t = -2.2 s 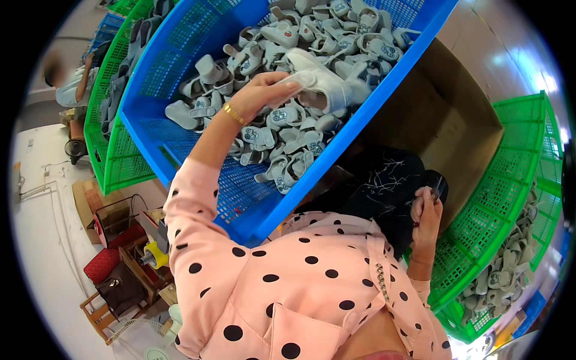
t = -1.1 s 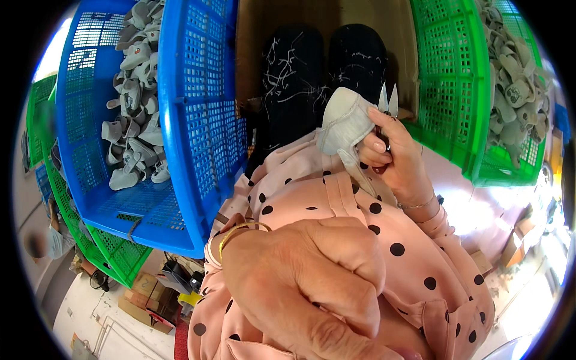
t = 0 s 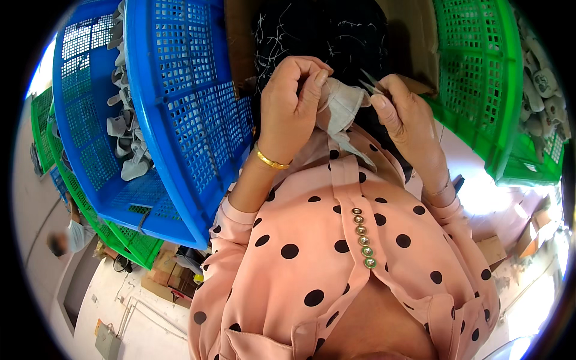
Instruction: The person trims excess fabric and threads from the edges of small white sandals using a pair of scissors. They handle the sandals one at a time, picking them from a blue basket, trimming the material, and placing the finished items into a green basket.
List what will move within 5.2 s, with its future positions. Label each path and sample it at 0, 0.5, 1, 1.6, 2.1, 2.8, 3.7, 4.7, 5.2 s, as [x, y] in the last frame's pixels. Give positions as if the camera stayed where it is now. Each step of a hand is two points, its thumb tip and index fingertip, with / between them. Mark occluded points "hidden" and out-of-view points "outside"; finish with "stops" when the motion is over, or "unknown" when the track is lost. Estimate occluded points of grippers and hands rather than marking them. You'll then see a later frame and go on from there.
small white sandal: [342, 103] [340, 105] [343, 100] [347, 102] [349, 103] [349, 104] [341, 107] [349, 112] [343, 108]
small thread scissors: [374, 86] [353, 91] [361, 81] [375, 78] [372, 80] [374, 81] [368, 81] [358, 91] [372, 82]
left hand: [320, 73]/[317, 75] [325, 71]/[318, 72] [307, 58]/[314, 56] [317, 91]/[322, 90] [321, 93]/[317, 76] [325, 96]/[324, 94] [310, 84]/[317, 84] [336, 79]/[330, 103] [300, 82]/[299, 80]
right hand: [366, 98]/[382, 99] [345, 103]/[377, 99] [345, 100]/[359, 71] [354, 89]/[359, 66] [346, 93]/[360, 73] [349, 94]/[362, 74] [346, 94]/[359, 73] [358, 103]/[385, 96] [360, 103]/[374, 73]

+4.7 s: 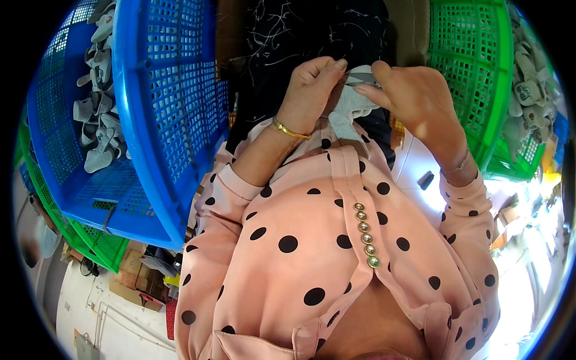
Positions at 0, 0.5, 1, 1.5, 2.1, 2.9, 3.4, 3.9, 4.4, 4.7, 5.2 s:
small white sandal: [353, 99] [346, 94] [338, 80] [339, 73] [362, 116] [332, 107] [330, 108] [336, 110] [342, 114] stops
small thread scissors: [364, 79] [379, 73] [363, 64] [403, 88] [396, 49] [349, 82] [336, 84] [354, 50] [356, 62] [358, 77] [352, 70]
left hand: [344, 64]/[337, 88] [308, 61]/[307, 59] [321, 121]/[347, 104] [346, 74]/[331, 68] [352, 122]/[343, 96] [313, 75]/[312, 78] [313, 77]/[314, 77] [302, 78]/[296, 66] [327, 80]/[328, 72] [326, 78]/[322, 74] [319, 76]/[314, 74]
right hand: [363, 91]/[388, 87] [366, 91]/[381, 64] [353, 75]/[356, 44] [370, 96]/[376, 82] [377, 55]/[368, 69] [341, 94]/[371, 89] [334, 93]/[358, 85] [336, 58]/[340, 70] [341, 69]/[344, 74] [355, 87]/[384, 86] [350, 78]/[375, 77]

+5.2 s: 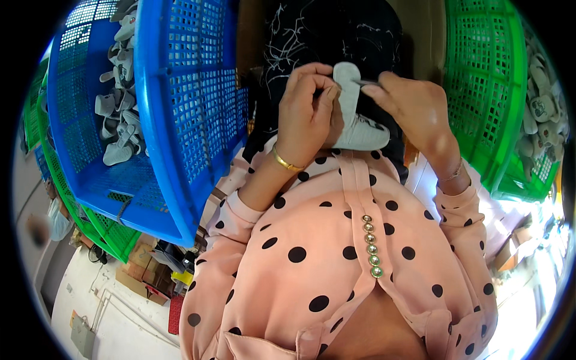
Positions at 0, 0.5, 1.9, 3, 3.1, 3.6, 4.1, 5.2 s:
small white sandal: [353, 126] [354, 128] [354, 132] [349, 128] [349, 128] [343, 126] [353, 119] [336, 145]
small thread scissors: [367, 84] [373, 69] [366, 70] [363, 83] [360, 84] [364, 73] [371, 57] [367, 111]
left hand: [335, 89]/[330, 87] [343, 96]/[341, 82] [342, 93]/[346, 87] [342, 84]/[336, 80] [343, 82]/[338, 78] [298, 74]/[296, 82] [344, 106]/[338, 106] [318, 102]/[319, 118]
right hand: [365, 92]/[390, 92] [356, 75]/[361, 89] [351, 81]/[347, 85] [367, 91]/[391, 86] [366, 92]/[389, 87] [347, 82]/[358, 82] [354, 67]/[355, 74] [357, 120]/[392, 110]

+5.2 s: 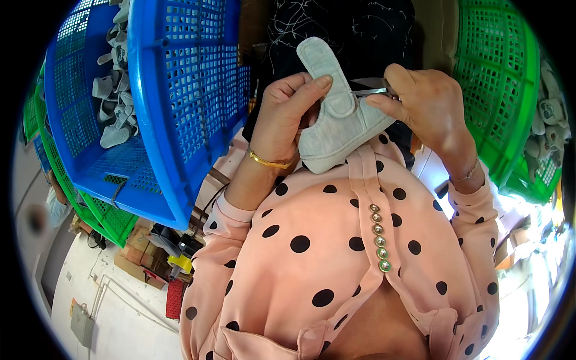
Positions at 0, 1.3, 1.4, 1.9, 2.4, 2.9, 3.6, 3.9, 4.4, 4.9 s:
small white sandal: [344, 124] [345, 93] [346, 90] [348, 82] [349, 80] [346, 80] [344, 78] [345, 77] [333, 89] [339, 93]
small thread scissors: [378, 91] [402, 70] [403, 71] [380, 62] [385, 59] [359, 84] [353, 83] [347, 86] [369, 61] [384, 71]
left hand: [326, 78]/[327, 95] [312, 60]/[316, 76] [313, 62]/[318, 76] [325, 93]/[332, 80] [333, 92]/[335, 86] [331, 86]/[328, 82] [330, 85]/[327, 81] [322, 82]/[319, 79] [292, 72]/[281, 47] [296, 38]/[289, 46]
right hand: [368, 100]/[404, 92] [386, 75]/[392, 56] [382, 75]/[389, 55] [358, 72]/[371, 46] [370, 73]/[391, 55] [360, 94]/[387, 89] [357, 101]/[380, 93] [358, 103]/[370, 87] [354, 74]/[366, 45] [364, 84]/[375, 54]

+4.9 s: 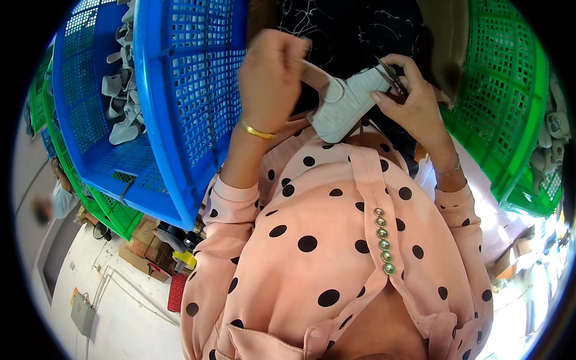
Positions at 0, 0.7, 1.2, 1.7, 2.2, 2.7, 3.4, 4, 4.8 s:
small white sandal: [347, 103] [376, 75] [396, 124] [373, 129] [361, 131] [355, 136] [359, 141] [352, 134] [342, 147]
small thread scissors: [392, 81] [439, 127] [458, 54] [404, 80] [400, 83] [376, 101] [371, 107] [384, 90] [377, 107]
left hand: [305, 46]/[297, 54] [368, 111]/[367, 96] [389, 111]/[380, 90] [355, 99]/[356, 102] [354, 112]/[353, 105] [349, 116]/[348, 109] [348, 119]/[347, 109] [348, 111]/[346, 101] [342, 96]/[345, 97]
right hand: [372, 94]/[384, 63] [393, 128]/[418, 69] [437, 89]/[410, 70] [381, 91]/[372, 87] [378, 88]/[385, 79] [371, 115]/[402, 107] [373, 116]/[400, 111] [365, 101]/[367, 96] [362, 117]/[363, 105]

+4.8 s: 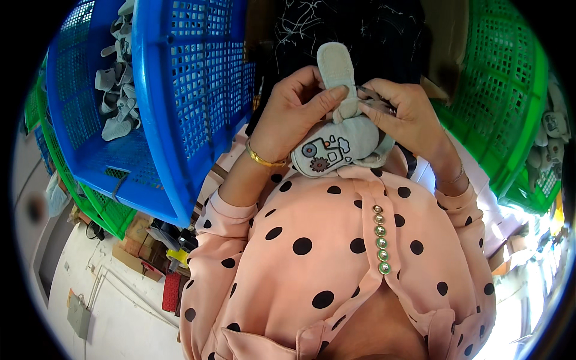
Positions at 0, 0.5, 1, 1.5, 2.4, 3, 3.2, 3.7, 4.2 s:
small white sandal: [342, 140] [346, 136] [352, 138] [348, 139] [376, 105] [354, 92] [357, 93] [363, 97] [356, 96]
small thread scissors: [378, 101] [388, 81] [383, 81] [387, 84] [413, 54] [405, 45] [407, 41] [399, 47] [399, 41]
left hand: [344, 88]/[346, 90] [343, 77]/[341, 95] [348, 82]/[352, 91] [358, 93]/[351, 111] [362, 63]/[369, 72] [319, 39]/[317, 33] [335, 62]/[336, 52] [341, 67]/[344, 64] [338, 61]/[338, 44]
right hand: [363, 111]/[364, 99] [373, 94]/[405, 88] [377, 90]/[411, 89] [386, 85]/[405, 92] [394, 58]/[390, 66] [383, 46]/[378, 59] [386, 43]/[379, 54] [371, 48]/[369, 50] [376, 43]/[367, 52]

